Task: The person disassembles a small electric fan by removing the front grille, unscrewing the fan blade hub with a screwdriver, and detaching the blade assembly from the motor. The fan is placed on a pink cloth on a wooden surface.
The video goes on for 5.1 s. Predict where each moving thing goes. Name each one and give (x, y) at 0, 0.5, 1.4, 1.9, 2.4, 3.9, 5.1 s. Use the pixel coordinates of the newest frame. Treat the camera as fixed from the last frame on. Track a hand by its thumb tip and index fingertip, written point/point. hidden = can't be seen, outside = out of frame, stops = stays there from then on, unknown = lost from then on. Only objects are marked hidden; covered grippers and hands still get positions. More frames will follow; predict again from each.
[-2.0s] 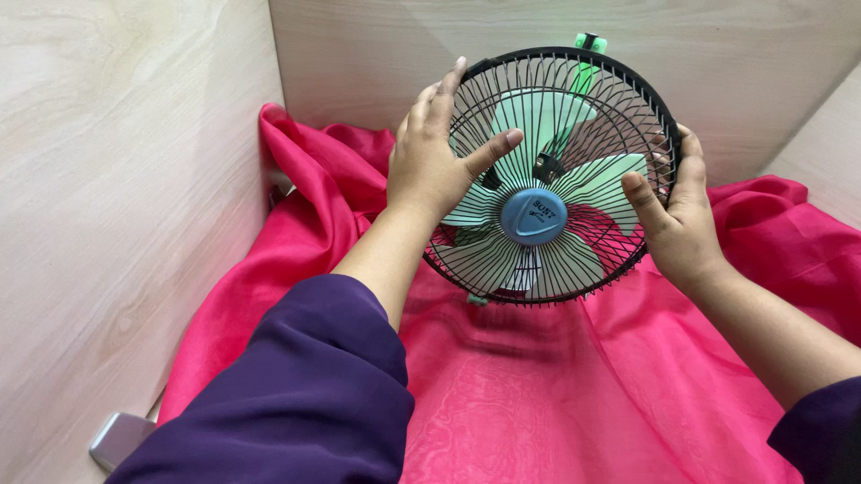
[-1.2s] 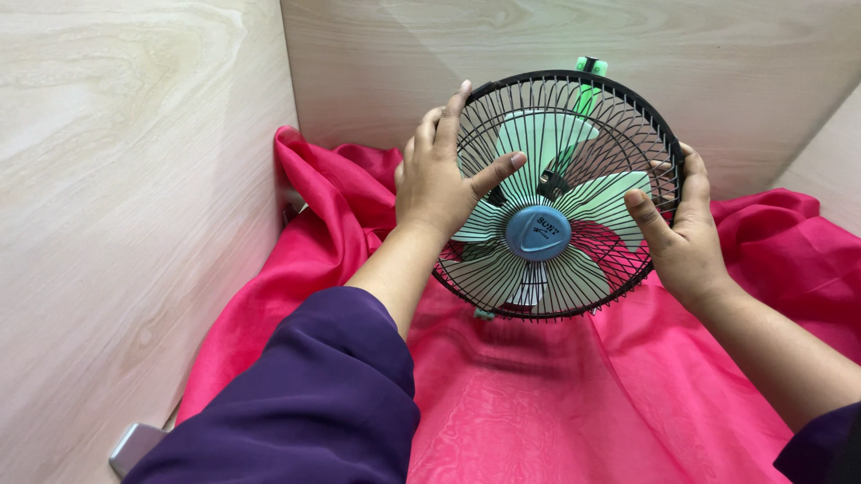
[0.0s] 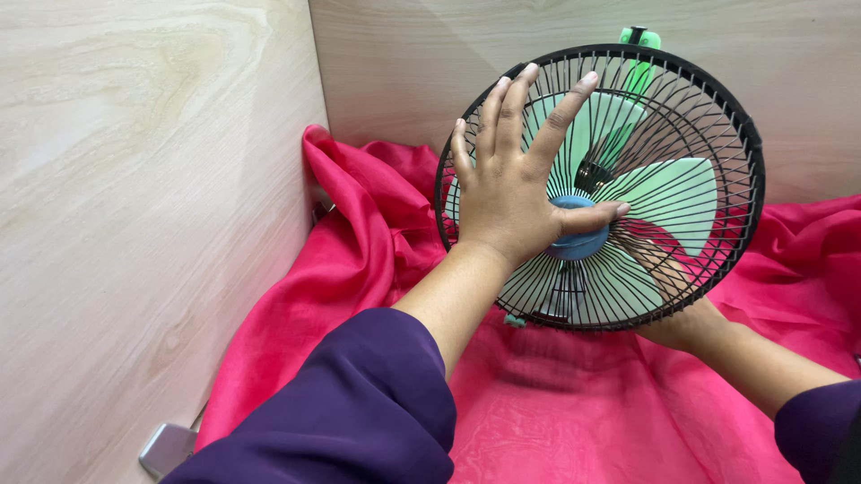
left hand: (626, 223)/(588, 82) (622, 224)/(582, 82) (609, 215)/(562, 79) (612, 217)/(565, 81) (611, 220)/(564, 84) (611, 222)/(559, 88) (418, 195)/(454, 199)
right hand: (604, 302)/(589, 260) (578, 312)/(557, 278) (580, 284)/(574, 254) (605, 226)/(614, 197) (608, 205)/(622, 177) (605, 187)/(625, 160) (733, 152)/(711, 82)

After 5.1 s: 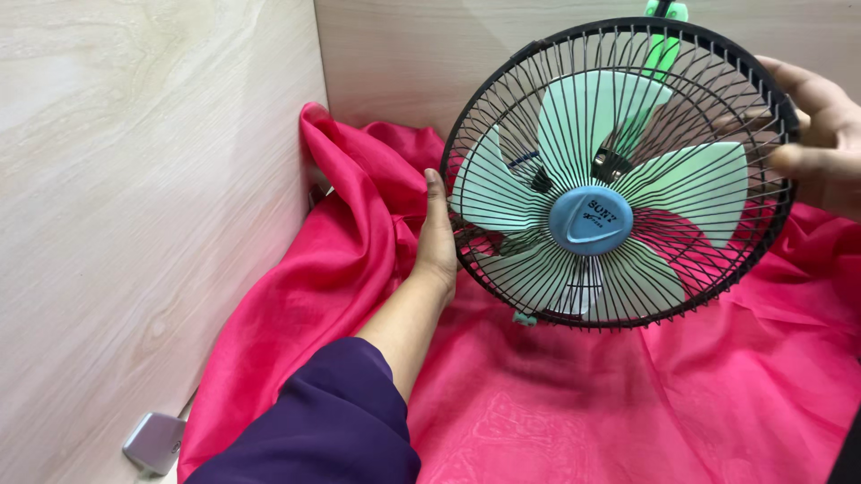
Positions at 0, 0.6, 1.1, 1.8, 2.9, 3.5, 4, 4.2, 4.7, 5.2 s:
left hand: (425, 176)/(461, 183) (458, 202)/(473, 210) (487, 214)/(500, 201) (479, 206)/(489, 191) (454, 119)/(435, 107) (613, 213)/(581, 44) (611, 213)/(574, 40) (612, 218)/(577, 43) stops
right hand: (762, 141)/(742, 66) (750, 124)/(733, 106) (787, 126)/(729, 120) (784, 135)/(723, 128) (755, 143)/(730, 133) (806, 215)/(694, 220) (757, 260)/(651, 270) (838, 170)/(740, 162) (784, 115)/(743, 100) (814, 100)/(755, 117)

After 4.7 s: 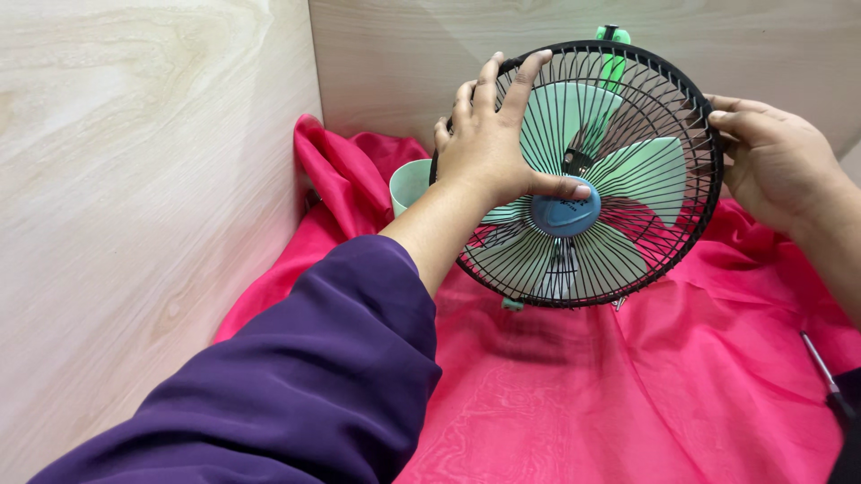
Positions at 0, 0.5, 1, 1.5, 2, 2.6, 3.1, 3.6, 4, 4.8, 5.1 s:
black wire front grille with blue badge: (573, 184) (576, 184) (581, 181) (578, 180) (577, 182) (577, 184) (576, 182) (587, 180) (602, 179) (602, 185) (593, 183)
left hand: (578, 207)/(541, 52) (580, 209)/(542, 51) (502, 92)/(466, 58) (506, 62)/(500, 68) (484, 71)/(487, 43) (431, 201)/(449, 210) (492, 213)/(452, 210) (517, 205)/(436, 175) (532, 219)/(441, 190) (532, 220)/(439, 197) (526, 217)/(428, 201)
right hand: (722, 114)/(688, 101) (745, 100)/(700, 116) (716, 158)/(661, 162) (712, 160)/(655, 164) (708, 159)/(651, 167) (715, 165)/(654, 167) (616, 318)/(599, 295) (649, 247)/(682, 215) (681, 232)/(709, 209) (679, 236)/(725, 227) (668, 229)/(714, 218)

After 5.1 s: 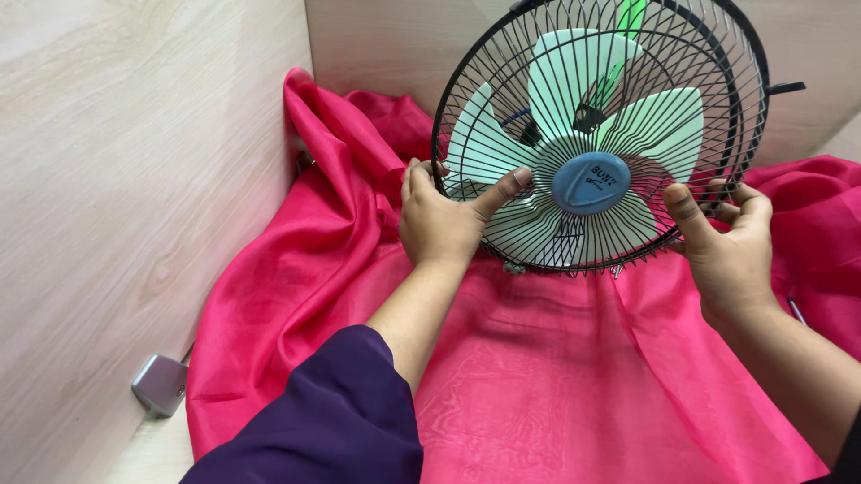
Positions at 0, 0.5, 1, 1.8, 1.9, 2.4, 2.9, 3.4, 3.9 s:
black wire front grille with blue badge: (597, 142) (599, 144) (597, 140) (584, 134) (584, 132) (584, 133) (585, 131) (583, 135) (593, 134)
left hand: (526, 179)/(420, 163) (529, 183)/(439, 169) (526, 176)/(434, 164) (512, 152)/(412, 152) (511, 154)/(413, 151) (510, 153)/(414, 150) (511, 155)/(414, 151) (508, 158)/(413, 154) (514, 166)/(424, 165)
right hand: (675, 193)/(722, 181) (680, 196)/(716, 188) (642, 261)/(624, 262) (625, 266)/(613, 264) (622, 263)/(608, 264) (627, 266)/(616, 265) (615, 266)/(607, 262) (613, 262)/(600, 256) (635, 268)/(617, 266)

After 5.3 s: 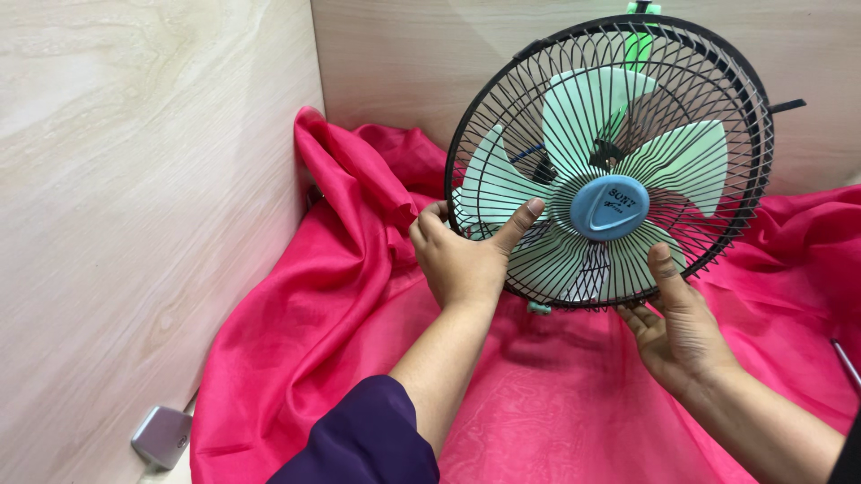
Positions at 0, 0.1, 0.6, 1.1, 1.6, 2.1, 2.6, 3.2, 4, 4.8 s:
black wire front grille with blue badge: (609, 173) (609, 172) (603, 169) (602, 169) (609, 171) (605, 172) (609, 167) (610, 173) (635, 193) (704, 228)
left hand: (539, 209)/(442, 210) (539, 209)/(439, 210) (533, 206)/(436, 208) (531, 208)/(439, 208) (539, 209)/(445, 207) (533, 203)/(437, 206) (474, 187)/(444, 185) (484, 189)/(455, 194) (521, 186)/(445, 173) (669, 220)/(594, 175)
right hand: (665, 253)/(644, 253) (670, 254)/(647, 252) (682, 257)/(683, 266) (668, 244)/(711, 241) (700, 204)/(753, 191) (704, 200)/(752, 196) (695, 200)/(763, 169) (709, 211)/(760, 187) (851, 203)/(772, 222) (797, 244)/(815, 241)

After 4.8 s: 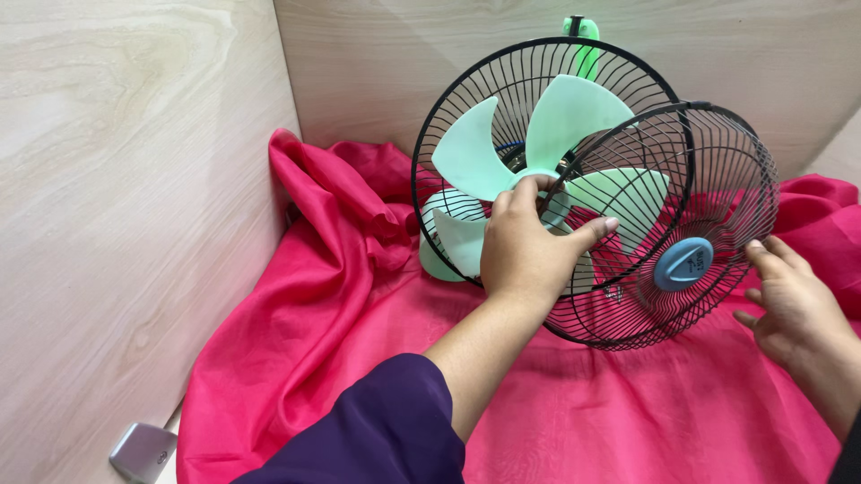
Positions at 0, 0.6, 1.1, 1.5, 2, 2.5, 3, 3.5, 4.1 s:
black wire front grille with blue badge: (662, 231) (691, 233) (733, 237) (762, 238) (745, 230) (723, 278) (717, 292) stops
black-handled screwdriver: (830, 380) (830, 380) (830, 380) (830, 380) (830, 380) (830, 380) (830, 380) (834, 393) outside
left hand: (619, 226)/(549, 185) (693, 229)/(657, 147) (757, 262)/(729, 175) (611, 214)/(613, 115) (577, 210)/(609, 131) (562, 215)/(591, 172) (555, 216)/(577, 189) (559, 219)/(573, 201) (561, 222)/(575, 201)
right hand: (750, 243)/(770, 238) (695, 158)/(750, 128) (722, 156)/(797, 126) (829, 152)/(857, 128) outside/(857, 211) outside/(838, 295) (855, 311)/(831, 314) (803, 366)/(813, 366) outside

